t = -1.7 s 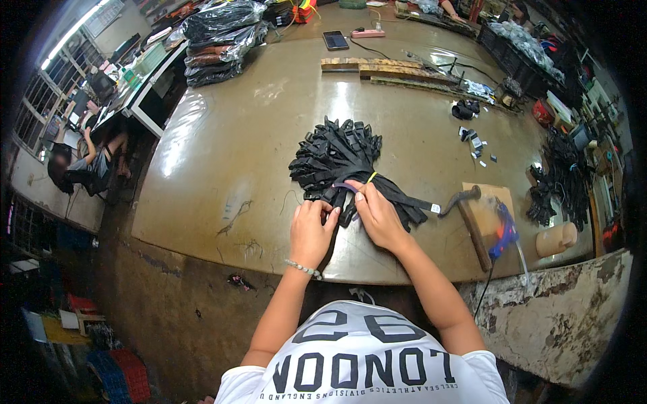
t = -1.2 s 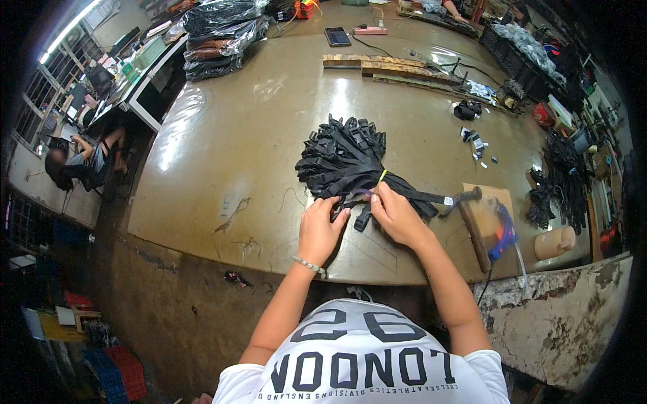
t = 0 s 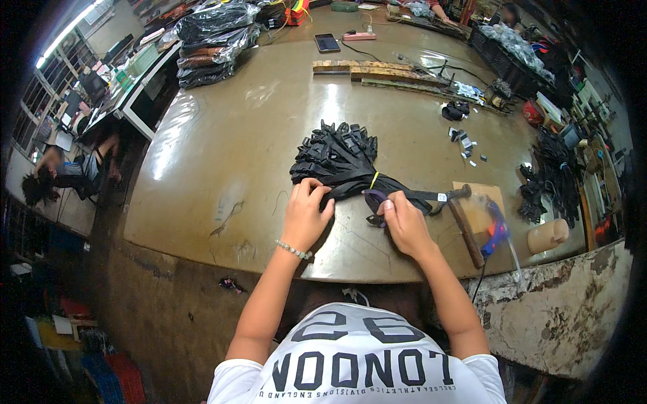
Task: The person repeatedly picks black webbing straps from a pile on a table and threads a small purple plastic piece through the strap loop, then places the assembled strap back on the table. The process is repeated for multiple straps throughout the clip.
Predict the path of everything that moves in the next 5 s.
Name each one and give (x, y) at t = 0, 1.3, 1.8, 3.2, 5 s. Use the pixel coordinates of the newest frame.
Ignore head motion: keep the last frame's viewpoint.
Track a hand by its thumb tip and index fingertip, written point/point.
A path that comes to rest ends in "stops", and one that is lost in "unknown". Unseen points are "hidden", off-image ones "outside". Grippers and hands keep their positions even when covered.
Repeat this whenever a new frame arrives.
purple curved-neck lighter tool: (382, 198) (350, 189) (346, 196) (356, 185) (357, 203)
left hand: (331, 201)/(328, 191) (325, 196)/(319, 196) (323, 198)/(316, 197) (323, 199)/(318, 198) (333, 205)/(327, 206)
right hand: (387, 202)/(389, 205) (350, 194)/(349, 195) (346, 203)/(348, 201) (360, 189)/(358, 195) (356, 210)/(362, 208)

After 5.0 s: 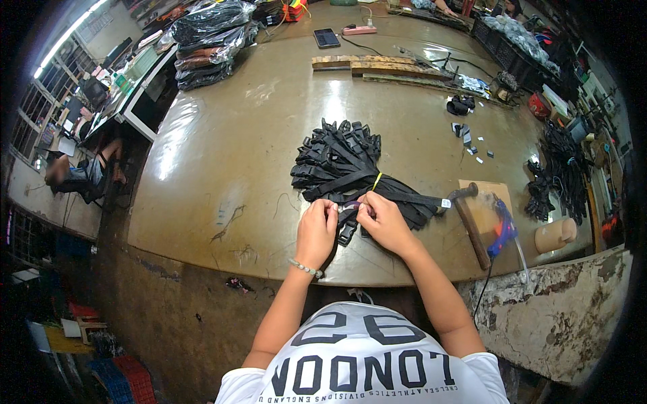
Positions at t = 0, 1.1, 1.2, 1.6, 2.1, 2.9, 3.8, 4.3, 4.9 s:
purple curved-neck lighter tool: (360, 204) (386, 205) (389, 207) (398, 202) (406, 201) (373, 226) (404, 210) (375, 218) (372, 215)
left hand: (335, 206)/(329, 207) (346, 218)/(347, 200) (343, 213)/(343, 195) (380, 226)/(369, 227) (370, 224)/(363, 228) (349, 221)/(345, 223) (366, 236)/(352, 229) (336, 219)/(340, 222) (342, 219)/(339, 220)
right hand: (359, 211)/(365, 209) (390, 208)/(392, 214) (392, 210)/(393, 214) (403, 206)/(397, 214) (409, 208)/(404, 215) (371, 233)/(376, 225) (406, 220)/(393, 220) (374, 226)/(372, 221) (370, 220)/(372, 219)

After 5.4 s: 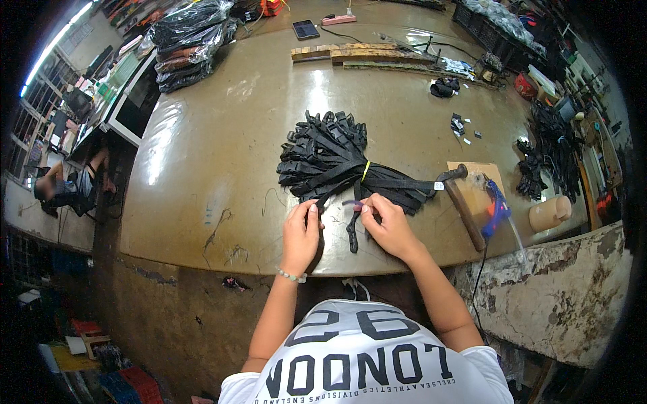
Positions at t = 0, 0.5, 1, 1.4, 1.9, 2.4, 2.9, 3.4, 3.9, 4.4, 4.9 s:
purple curved-neck lighter tool: (362, 204) (338, 189) (377, 204) (367, 217) (366, 214) (370, 220) (366, 192) (357, 186) (357, 189) (353, 183) (353, 196)
left hand: (316, 207)/(318, 205) (324, 212)/(318, 207) (356, 231)/(344, 220) (337, 227)/(336, 217) (340, 230)/(338, 218) (339, 231)/(336, 220) (342, 217)/(335, 210) (341, 215)/(334, 215) (285, 216)/(272, 215) (327, 200)/(324, 187) (324, 202)/(321, 197)
right hand: (362, 210)/(362, 204) (342, 194)/(342, 198) (384, 206)/(380, 211) (369, 228)/(373, 224) (368, 225)/(370, 223) (373, 227)/(375, 226) (372, 201)/(365, 200) (361, 191)/(360, 198) (361, 192)/(360, 199) (356, 191)/(357, 195) (354, 203)/(355, 200)

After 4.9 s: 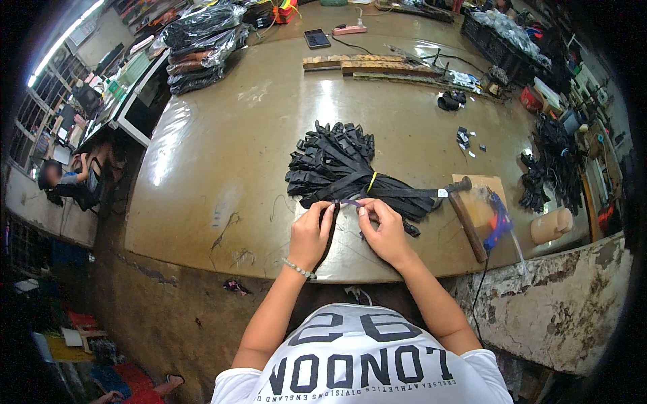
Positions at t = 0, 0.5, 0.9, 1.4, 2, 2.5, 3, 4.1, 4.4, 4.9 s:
purple curved-neck lighter tool: (359, 205) (352, 206) (479, 191) (363, 199) (356, 212) (372, 191) (351, 199) (353, 196) (357, 198) (358, 205)
left hand: (331, 210)/(328, 206) (328, 208)/(324, 205) (280, 200)/(273, 199) (350, 225)/(337, 209) (350, 226)/(336, 207) (332, 207)/(330, 194) (327, 200)/(324, 200) (342, 220)/(334, 215) (339, 205)/(335, 205) (335, 205)/(331, 207)
right hand: (360, 212)/(361, 209) (354, 214)/(356, 209) (477, 189)/(475, 192) (374, 208)/(377, 209) (358, 221)/(364, 220) (375, 197)/(370, 202) (350, 206)/(354, 207) (357, 200)/(359, 200) (359, 203)/(360, 201) (357, 211)/(358, 204)

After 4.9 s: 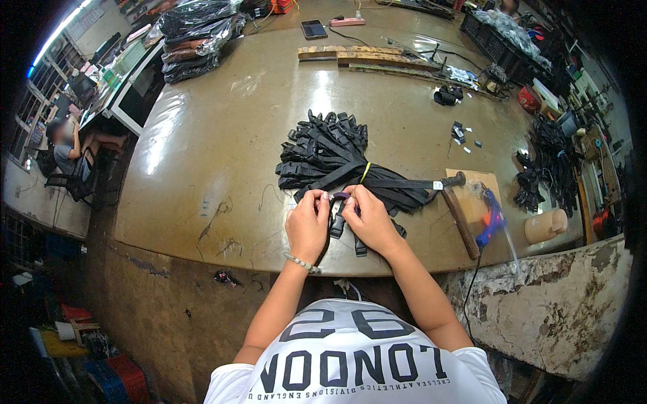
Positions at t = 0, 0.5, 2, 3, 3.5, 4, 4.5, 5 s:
purple curved-neck lighter tool: (349, 197) (346, 199) (335, 182) (334, 186) (343, 176) (351, 195) stops
left hand: (325, 196)/(321, 198) (322, 194)/(317, 195) (309, 185)/(307, 188) (307, 181)/(303, 183) (327, 204)/(318, 201) (336, 218)/(327, 214) stops
right hand: (348, 202)/(349, 196) (347, 203)/(349, 196) (338, 187)/(342, 187) (338, 188)/(338, 178) (348, 179)/(352, 182) (352, 198)/(352, 194) (350, 201)/(349, 191) (348, 203)/(350, 196)

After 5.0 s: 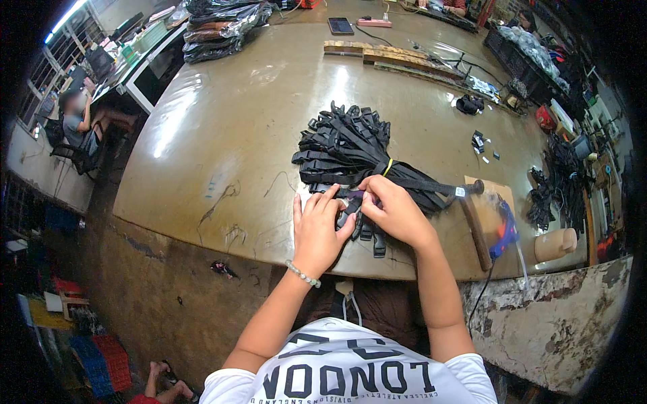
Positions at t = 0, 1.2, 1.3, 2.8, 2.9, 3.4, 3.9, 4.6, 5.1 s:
purple curved-neck lighter tool: (366, 194) (366, 178) (366, 177) (349, 169) (349, 167) (350, 179) (343, 185) (496, 172) (367, 179)
left hand: (352, 218)/(341, 211) (348, 215)/(342, 202) (349, 213)/(342, 199) (333, 198)/(328, 193) (334, 197)/(327, 189) (327, 189)/(322, 186) (322, 189)/(318, 188) (332, 203)/(325, 199) (338, 214)/(330, 206)
right hand: (365, 198)/(367, 193) (370, 178)/(370, 186) (370, 177)/(369, 185) (353, 171)/(351, 179) (354, 170)/(351, 179) (348, 180)/(354, 186) (343, 190)/(348, 191) (492, 180)/(485, 180) (384, 191)/(384, 191)

